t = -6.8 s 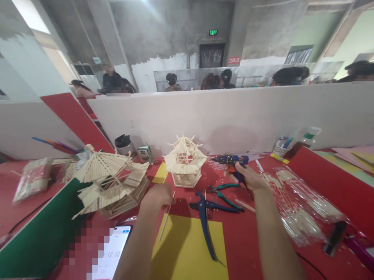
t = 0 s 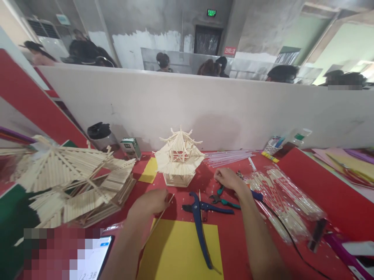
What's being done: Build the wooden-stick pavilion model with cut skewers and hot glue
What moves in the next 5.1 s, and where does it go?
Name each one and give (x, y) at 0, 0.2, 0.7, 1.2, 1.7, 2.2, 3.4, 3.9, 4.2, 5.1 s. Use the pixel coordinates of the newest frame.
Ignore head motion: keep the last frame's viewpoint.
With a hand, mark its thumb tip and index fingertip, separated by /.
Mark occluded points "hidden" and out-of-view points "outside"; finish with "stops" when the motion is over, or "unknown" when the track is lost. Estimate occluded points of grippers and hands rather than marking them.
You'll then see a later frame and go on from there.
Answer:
left hand: (167, 204)/(164, 206) (171, 200)/(165, 203) stops
right hand: (217, 178)/(217, 179) (217, 183)/(216, 182) (217, 185)/(215, 186) (217, 185)/(215, 186) (217, 184)/(217, 186) (217, 184)/(217, 184) (214, 188)/(212, 186) (217, 186)/(216, 187) (214, 193)/(214, 190) (217, 187)/(213, 186)

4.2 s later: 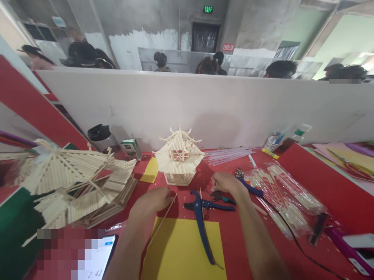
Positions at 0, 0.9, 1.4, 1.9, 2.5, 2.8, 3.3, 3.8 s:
left hand: (173, 198)/(168, 202) (175, 198)/(169, 203) (174, 198)/(168, 202) (175, 199)/(170, 203) (199, 198)/(194, 192) (197, 193)/(193, 194) (146, 200)/(145, 204) (142, 207)/(143, 210)
right hand: (215, 190)/(215, 187) (218, 184)/(213, 184) (217, 188)/(213, 188) (217, 189)/(214, 190) (197, 193)/(197, 192) (197, 192)/(196, 187) (210, 171)/(210, 173) (214, 170)/(214, 172)

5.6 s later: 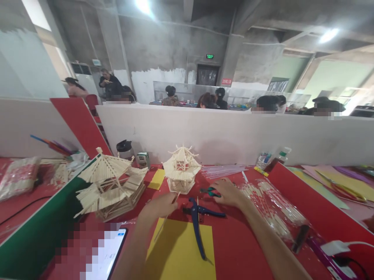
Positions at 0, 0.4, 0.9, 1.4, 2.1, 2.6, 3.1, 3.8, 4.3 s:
small teal-handled nippers: (212, 192) (190, 203) (190, 204) (190, 205) (213, 191) (211, 189) stops
large blue-handled cutter: (195, 213) (195, 213) (195, 213) (195, 213) (195, 213) (195, 213) (195, 213) (195, 213) (196, 205)
long wooden skewer: (165, 219) (167, 214) (176, 218) (177, 217) (182, 203) (179, 203) (179, 202) (174, 215) (170, 216)
left hand: (175, 203)/(175, 204) (176, 197)/(177, 206) (181, 202)/(186, 205) (182, 202)/(185, 207) (184, 203)/(182, 212) (182, 201)/(178, 212) (182, 202)/(178, 212) (180, 201)/(179, 208) (175, 197)/(174, 206)
right hand: (214, 197)/(209, 190) (194, 205)/(187, 202) (193, 206)/(187, 205) (192, 208)/(186, 203) (214, 196)/(211, 192) (210, 194)/(215, 189) (212, 187)/(215, 183) (192, 233)/(199, 203) (199, 212)/(198, 201)

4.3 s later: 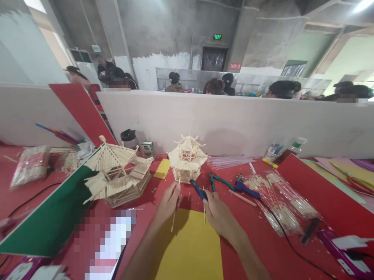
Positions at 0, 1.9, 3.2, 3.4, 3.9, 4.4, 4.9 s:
large blue-handled cutter: (202, 194) (191, 193) (197, 187) (200, 190) (211, 200) (210, 204) (210, 204)
left hand: (180, 187)/(180, 195) (186, 189)/(184, 197) (179, 187)/(182, 194) (178, 187)/(183, 190) (182, 188)/(183, 191) (185, 192)/(186, 199) (188, 194)/(188, 203)
right hand: (206, 201)/(204, 191) (195, 202)/(189, 195) (203, 197)/(197, 199) (204, 198)/(203, 195) (209, 204)/(215, 195) (187, 185)/(187, 188) (187, 187)/(189, 191)

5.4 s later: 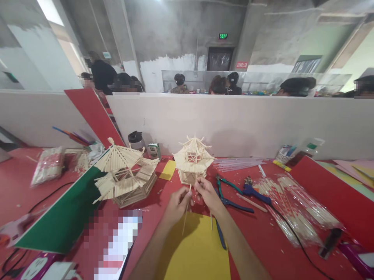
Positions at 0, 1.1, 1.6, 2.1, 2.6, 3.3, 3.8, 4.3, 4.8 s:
large blue-handled cutter: (221, 204) (221, 204) (211, 204) (190, 199) (194, 198) (193, 198) (189, 199) (187, 199) (185, 199)
right hand: (194, 182)/(196, 187) (210, 212)/(219, 193) (216, 209)/(214, 196) (198, 202)/(190, 199) stops

